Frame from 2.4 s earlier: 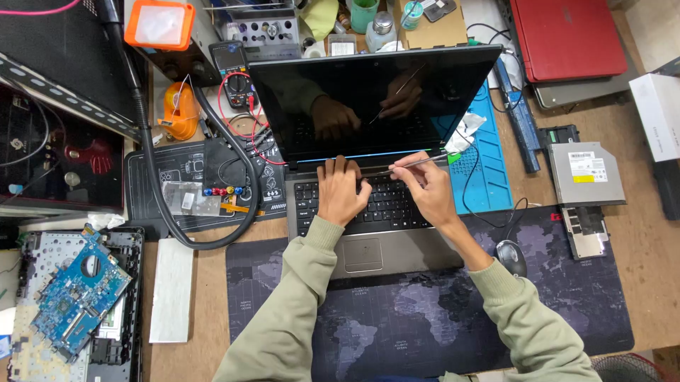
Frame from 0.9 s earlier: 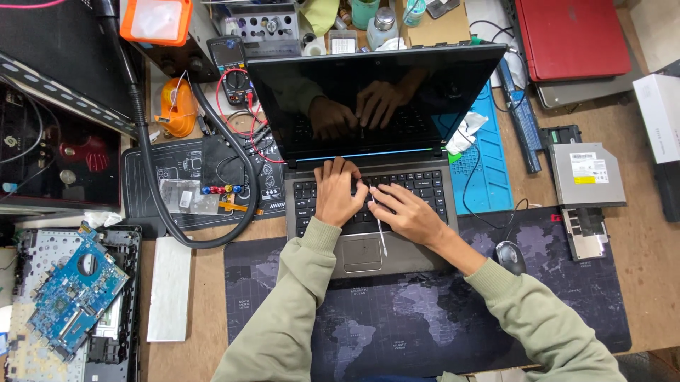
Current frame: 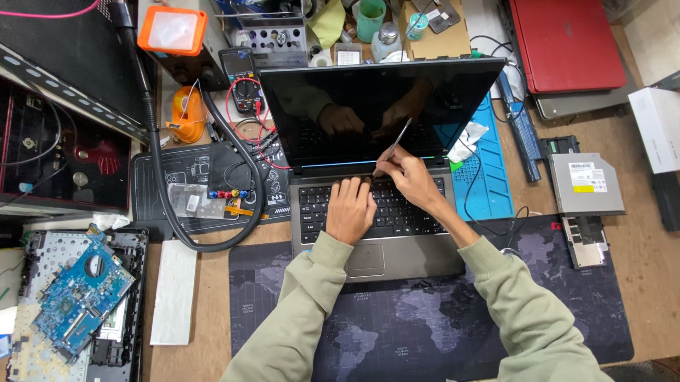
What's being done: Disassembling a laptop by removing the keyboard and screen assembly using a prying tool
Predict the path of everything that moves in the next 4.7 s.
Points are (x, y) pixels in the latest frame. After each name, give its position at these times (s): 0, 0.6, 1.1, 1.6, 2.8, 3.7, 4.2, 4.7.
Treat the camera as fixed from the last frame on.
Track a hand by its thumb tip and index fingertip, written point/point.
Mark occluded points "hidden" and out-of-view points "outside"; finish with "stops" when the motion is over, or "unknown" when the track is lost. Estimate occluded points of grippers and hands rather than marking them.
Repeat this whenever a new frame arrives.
thin metal prying tool: (394, 145) (420, 153) (413, 200) (405, 192) (410, 188) (424, 194) (423, 193) (374, 203)
left hand: (369, 195)/(369, 183) (371, 194)/(368, 183) (374, 193)/(368, 181) (384, 194)/(370, 183) (361, 197)/(341, 183) (360, 193)/(343, 187) (385, 198)/(370, 182) (386, 199)/(388, 171)
right hand: (375, 163)/(373, 163) (403, 159)/(399, 158) (405, 189)/(397, 181) (406, 182)/(400, 178) (410, 179)/(407, 177) (417, 178)/(412, 175) (416, 179)/(412, 176) (378, 189)/(375, 184)

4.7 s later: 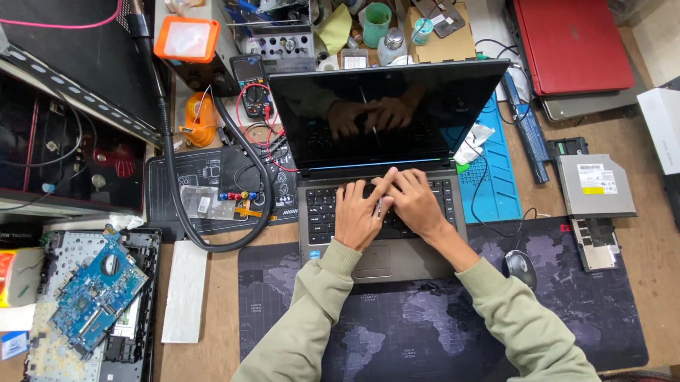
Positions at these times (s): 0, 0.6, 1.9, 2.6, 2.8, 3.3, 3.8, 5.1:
thin metal prying tool: (379, 204) (335, 193) (287, 210) (294, 221) (307, 228) (310, 241) hidden (295, 232)
left hand: (391, 200)/(393, 172) (342, 187)/(358, 165) (302, 195)/(305, 197) (305, 201)/(312, 203) (307, 211)/(317, 206) (314, 212)/(318, 208) (311, 189)/(316, 191) (305, 206)/(313, 204)

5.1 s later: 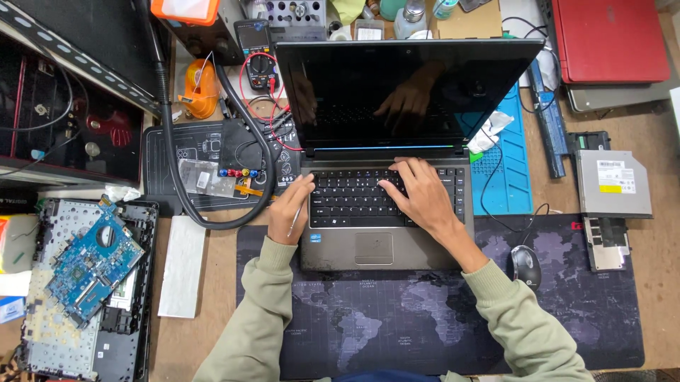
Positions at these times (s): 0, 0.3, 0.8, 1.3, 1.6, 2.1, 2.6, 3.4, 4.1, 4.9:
thin metal prying tool: (296, 214) (304, 216) (304, 221) (311, 222) (307, 206) (300, 165) (305, 212) (306, 218) (308, 226) (303, 223)
left hand: (309, 188)/(317, 186) (312, 190)/(319, 188) (313, 192)/(318, 188) (317, 190)/(320, 187) (312, 183)/(317, 182) (316, 169)/(315, 171) (315, 191)/(319, 184) (316, 195)/(322, 181) (321, 203)/(322, 187) (315, 200)/(319, 186)

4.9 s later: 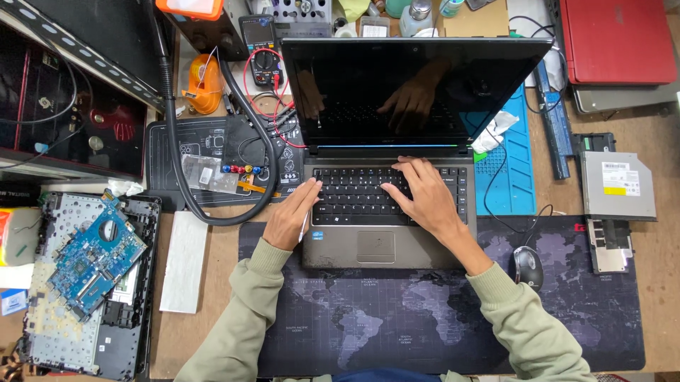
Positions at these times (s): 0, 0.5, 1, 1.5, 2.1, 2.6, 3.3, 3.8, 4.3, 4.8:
thin metal prying tool: (305, 221) (307, 223) (307, 223) (305, 218) (300, 170) (301, 151) (267, 185) (263, 187) (262, 179) (327, 193)
black laptop keyboard with silver back: (389, 197) (389, 197) (389, 197) (389, 197) (389, 197) (389, 197) (389, 197) (392, 198) (401, 218) (395, 241)
left hand: (317, 198)/(322, 183) (319, 201)/(324, 186) (318, 199)/(324, 186) (317, 195)/(323, 183) (313, 167)/(320, 171) (317, 157)/(321, 165) (289, 184)/(289, 183) (267, 184)/(278, 181) (270, 188)/(293, 201) (332, 209)/(336, 216)
right hand: (386, 185)/(395, 168) (386, 185)/(395, 168) (386, 186)/(394, 168) (387, 185)/(395, 168) (386, 186)/(394, 168) (388, 184)/(394, 168) (389, 177)/(396, 168) (392, 177)/(396, 166) (403, 218)/(408, 216) (394, 267)/(403, 263)

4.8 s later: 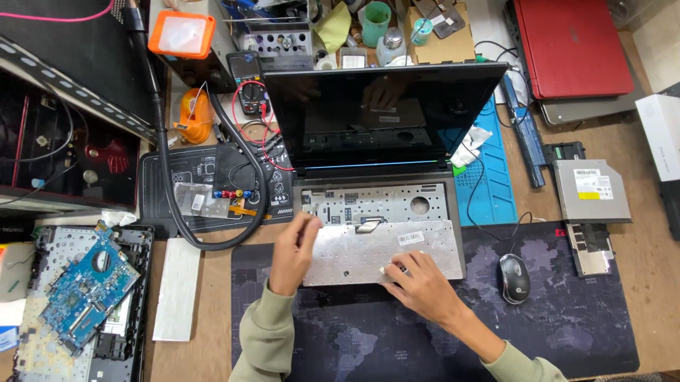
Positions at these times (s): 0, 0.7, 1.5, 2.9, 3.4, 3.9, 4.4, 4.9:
thin metal prying tool: (312, 208) (400, 222) (424, 227) (252, 16) (255, 16) (264, 17) (263, 26) (276, 38)
gray and black Acer laptop: (376, 173) (377, 172) (372, 194) (363, 199) (363, 199) (363, 198) (359, 199) (355, 198)
black precision screwdriver with silver cap: (287, 41) (287, 41) (287, 41) (286, 39) (293, 17) (306, 20) (312, 42) (305, 49)
left hand: (319, 225)/(323, 232) (347, 172)/(340, 139) (307, 186)/(297, 171) (306, 229)/(308, 212) stops
right hand: (384, 279)/(391, 274) (417, 222)/(406, 220) (474, 206)/(455, 201) (289, 56)/(280, 28) (290, 21)/(290, 14) (301, 26)/(302, 16) (294, 37)/(294, 37) (307, 66)/(294, 39)

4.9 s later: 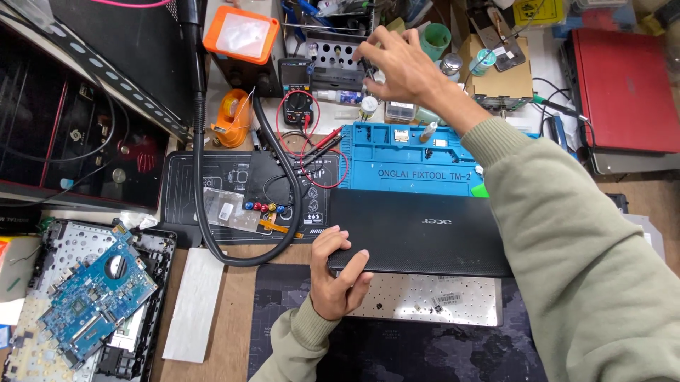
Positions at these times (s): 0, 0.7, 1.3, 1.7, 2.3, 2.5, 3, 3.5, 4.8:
thin metal prying tool: (338, 51) (366, 84) (387, 108) (369, 84) (337, 41) (331, 40) (323, 29) (325, 29) (308, 27)
black precision screwdriver with silver cap: (368, 67) (376, 60) (387, 128) (386, 130) (375, 72) (365, 68) (361, 71) (362, 67) (319, 63)
left hand: (365, 275)/(366, 254) (365, 275)/(366, 255) (314, 272)/(317, 230) (305, 204)/(317, 183) (314, 202)/(319, 181) stops
right hand: (365, 84)/(357, 55) (383, 77)/(371, 56) (395, 105)/(388, 102) (399, 121)/(391, 119) (361, 74)/(358, 55) (353, 71)/(356, 60) (370, 55)/(356, 55) (378, 58)/(358, 52) (318, 45)/(333, 48)

